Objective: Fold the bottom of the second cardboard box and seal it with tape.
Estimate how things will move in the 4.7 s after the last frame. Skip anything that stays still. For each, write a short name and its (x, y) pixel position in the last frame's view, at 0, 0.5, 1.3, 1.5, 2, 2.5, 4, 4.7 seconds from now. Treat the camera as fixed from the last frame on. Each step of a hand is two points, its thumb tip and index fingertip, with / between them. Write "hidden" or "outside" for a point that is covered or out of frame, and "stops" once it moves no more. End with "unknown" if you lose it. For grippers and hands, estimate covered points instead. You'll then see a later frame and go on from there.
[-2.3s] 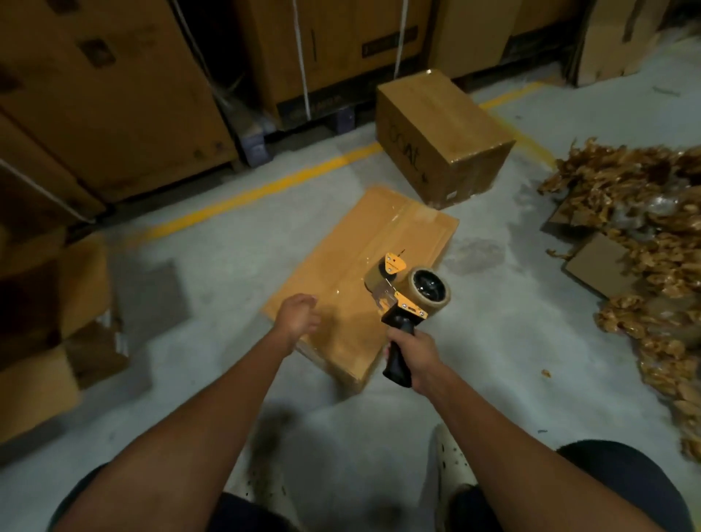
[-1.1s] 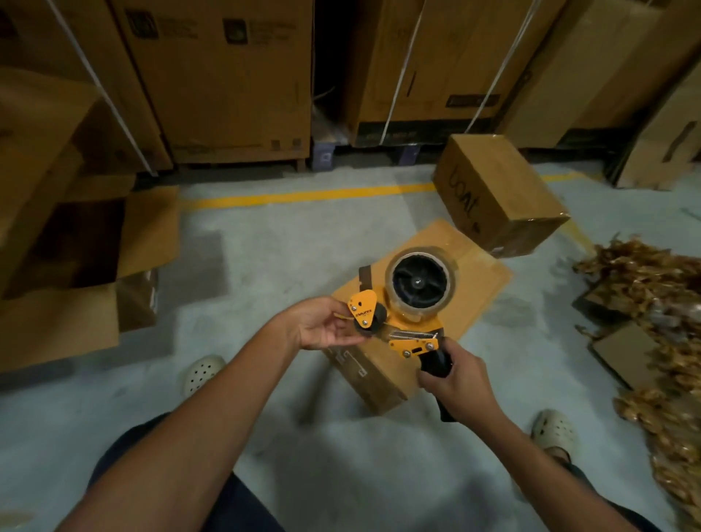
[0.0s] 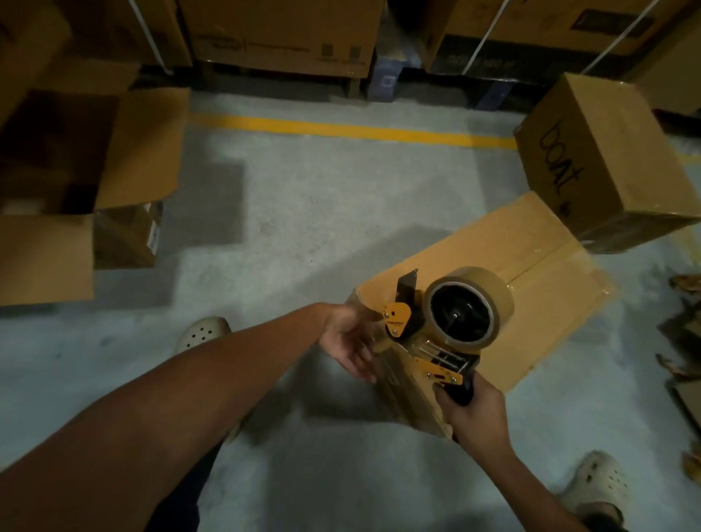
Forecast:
orange and black tape dispenser with brown tape: (444, 338) (426, 316) (401, 307) (401, 308) (396, 309) (431, 358) (475, 432) (481, 441)
left hand: (384, 324)/(380, 362) (357, 299)/(366, 302) (344, 285)/(348, 292) (344, 285)/(346, 289) (346, 292)/(350, 297) (364, 293)/(363, 284) (404, 327)/(379, 287) (399, 304)/(359, 290)
right hand: (436, 390)/(443, 382) (428, 364)/(435, 362) (406, 350)/(414, 344) (406, 352)/(415, 342) (402, 351)/(413, 341) (442, 409)/(449, 396) (500, 496)/(510, 488) (507, 506)/(516, 498)

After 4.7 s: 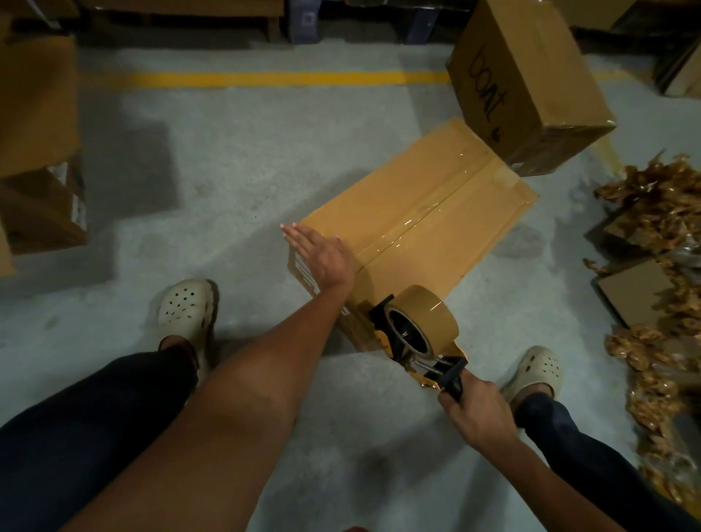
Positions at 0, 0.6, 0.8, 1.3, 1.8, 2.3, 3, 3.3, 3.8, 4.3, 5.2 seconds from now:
long plain cardboard box: (407, 227) (414, 230) (418, 231) (423, 229) (430, 233) (434, 237) (440, 238) (440, 236) (442, 238) (442, 234) (454, 227)
orange and black tape dispenser with brown tape: (418, 341) (421, 336) (422, 337) (427, 350) (437, 349) (444, 349) (441, 343) (443, 355) (447, 382) (475, 363) (478, 328)
left hand: (335, 236)/(295, 228) (328, 243)/(282, 224) (354, 297)/(371, 262) (368, 321)/(394, 296) (377, 329)/(392, 297) (392, 336)/(394, 298) (388, 337)/(394, 298) (393, 338)/(394, 297) (396, 339)/(394, 298) (410, 337)/(420, 302) (454, 292)/(453, 265)
right hand: (441, 387)/(449, 380) (444, 389)/(451, 383) (447, 391)/(455, 386) (452, 402)/(461, 395) (451, 403)/(462, 403) (452, 404)/(459, 406) (463, 398)/(475, 405) (465, 410)/(470, 410) (462, 429)/(467, 435) (462, 410)/(472, 410) (458, 332)/(456, 344)

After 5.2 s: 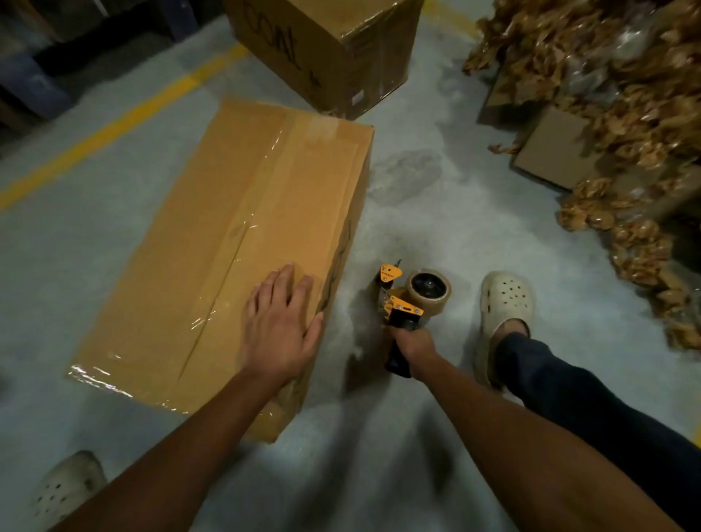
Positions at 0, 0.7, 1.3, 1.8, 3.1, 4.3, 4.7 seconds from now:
long plain cardboard box: (241, 252) (200, 271) (179, 277) (183, 268) (182, 264) (46, 376) (117, 358)
orange and black tape dispenser with brown tape: (407, 304) (392, 308) stops
left hand: (319, 311)/(305, 277) (209, 337)/(188, 312) (118, 348)/(82, 358) (124, 355)/(81, 359) (191, 206)/(148, 195) (230, 256)/(178, 236) (247, 234)/(231, 206)
right hand: (383, 327)/(394, 337) (257, 355)/(252, 339) (216, 415)/(223, 370) (237, 422)/(208, 381) (266, 251)/(318, 223) (237, 325)/(278, 275) (357, 331)/(361, 341)

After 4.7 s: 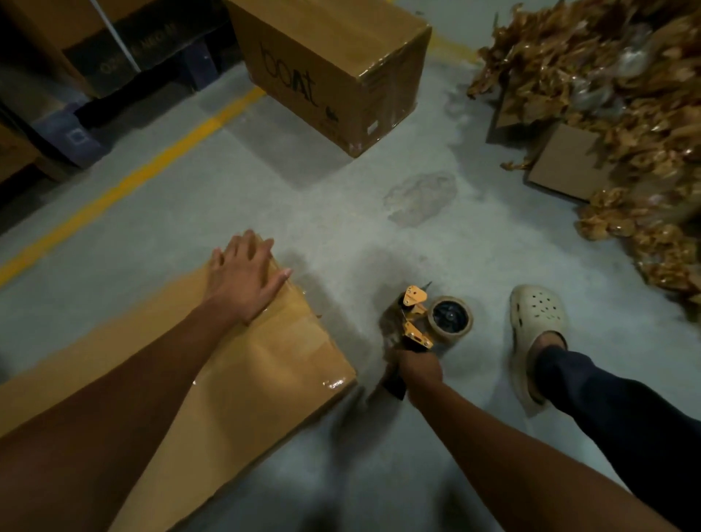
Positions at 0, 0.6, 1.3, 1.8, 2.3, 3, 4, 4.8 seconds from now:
long plain cardboard box: (186, 395) (193, 402) (202, 447) (202, 447) (202, 447) (202, 447) (202, 460) (212, 468)
orange and black tape dispenser with brown tape: (422, 327) (413, 284) (333, 265) (321, 251) (314, 254) (313, 257) (348, 283) (379, 314)
left hand: (288, 266)/(268, 239) (288, 272)/(269, 246) (265, 275)/(273, 272) (245, 272)/(254, 261) (250, 271)/(252, 255) (231, 267)/(239, 250) (265, 279)/(278, 271) (315, 317)/(313, 316)
right hand: (393, 354)/(398, 364) (381, 320)/(389, 325) (327, 322)/(336, 322) (320, 304)/(329, 304) (312, 304)/(320, 301) (315, 307)/(322, 308) (358, 335)/(364, 333) (393, 369)/(399, 367)

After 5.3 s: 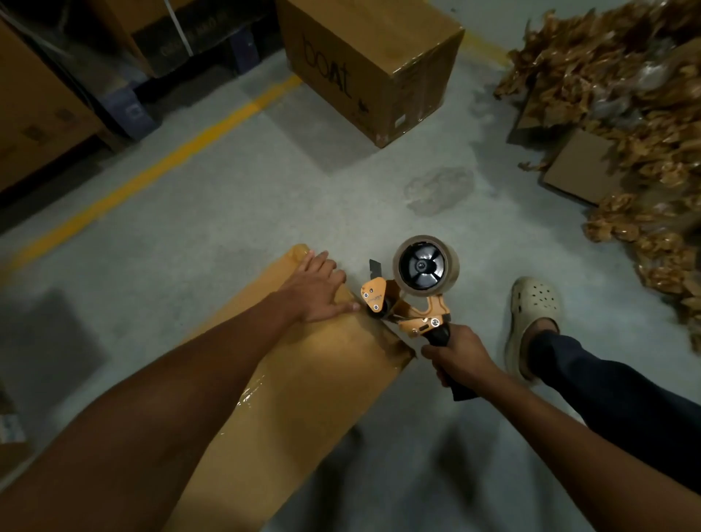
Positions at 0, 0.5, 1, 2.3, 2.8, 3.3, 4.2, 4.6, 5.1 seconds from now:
long plain cardboard box: (257, 389) (263, 401) (269, 417) (275, 411) (277, 411) (277, 415) (268, 419) (271, 412) (309, 369)
orange and black tape dispenser with brown tape: (416, 303) (452, 338) (470, 364) (479, 374) (477, 366) (479, 371) (474, 381) (470, 364) (432, 290)
left hand: (356, 302)/(340, 278) (364, 318)/(342, 279) (376, 313)/(341, 276) (416, 335)/(403, 342) (417, 336)/(406, 341) (417, 336)/(408, 342) (430, 343)/(407, 347) (437, 359)/(413, 345) (334, 256)/(314, 242)
right hand: (427, 352)/(430, 346) (459, 392)/(465, 387) (482, 423)/(490, 423) (484, 424)/(494, 427) (489, 419)/(499, 410) (494, 424)/(503, 414) (479, 434)/(487, 426) (457, 402)/(462, 406) (426, 320)/(428, 327)

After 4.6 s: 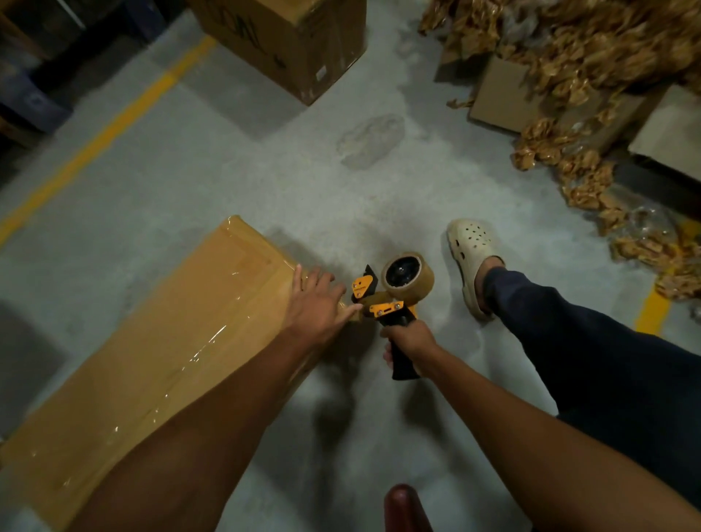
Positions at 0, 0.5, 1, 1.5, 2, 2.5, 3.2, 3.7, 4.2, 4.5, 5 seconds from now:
long plain cardboard box: (181, 367) (223, 343) (232, 332) (234, 339) (223, 339) (202, 351) (205, 358) (180, 372) (172, 243) (164, 223) (154, 243)
orange and black tape dispenser with brown tape: (392, 301) (360, 240) (370, 250) (365, 251) stops
left hand: (358, 301)/(342, 293) (255, 221)/(236, 211) (251, 217)/(236, 216) (237, 210)/(235, 222) (262, 237)/(266, 241) (264, 224)/(257, 230) (242, 210)/(236, 211) (239, 281)/(216, 262) (239, 265)/(231, 241) (216, 272)/(154, 289) (5, 240)/(29, 235)
right hand: (385, 336)/(389, 339) (358, 269)/(361, 275) (368, 267)/(372, 276) (266, 252)/(268, 252) (279, 264)/(301, 275) (293, 271)/(308, 283) (276, 247)/(287, 236) (248, 246)/(274, 258) (273, 254)/(289, 264) (259, 252)/(297, 207) (229, 186)/(251, 199)

